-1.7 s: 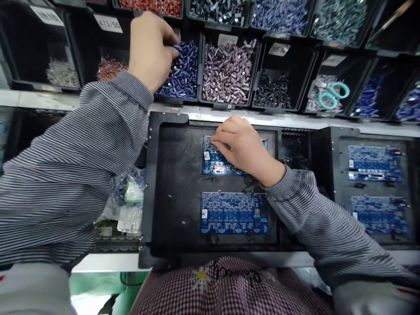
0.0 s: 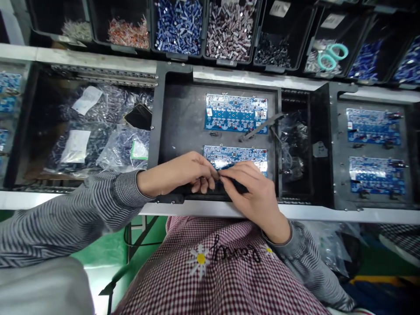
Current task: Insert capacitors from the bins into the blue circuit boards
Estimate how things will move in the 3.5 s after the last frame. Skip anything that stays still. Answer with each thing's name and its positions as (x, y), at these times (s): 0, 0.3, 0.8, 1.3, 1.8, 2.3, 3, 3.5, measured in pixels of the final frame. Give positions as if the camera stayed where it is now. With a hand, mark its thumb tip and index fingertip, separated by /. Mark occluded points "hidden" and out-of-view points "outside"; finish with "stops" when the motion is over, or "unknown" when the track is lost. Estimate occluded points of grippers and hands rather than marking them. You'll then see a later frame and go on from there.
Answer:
small bunch of blue capacitors: (215, 175) (197, 166) (197, 169) (210, 169) (233, 173) (241, 171) (236, 168) (217, 137)
left hand: (216, 177)/(221, 185) (213, 177)/(211, 178) (211, 177)/(211, 181) (229, 176)/(231, 179) (236, 169)/(235, 175) (249, 165)/(248, 173) (240, 169)/(241, 173) (221, 134)/(219, 144)
right hand: (227, 180)/(217, 176) (226, 180)/(219, 178) (227, 181)/(217, 178) (244, 182)/(238, 180) (246, 185)/(234, 180) (265, 183)/(257, 181) (261, 182)/(251, 171) (226, 114)/(223, 122)

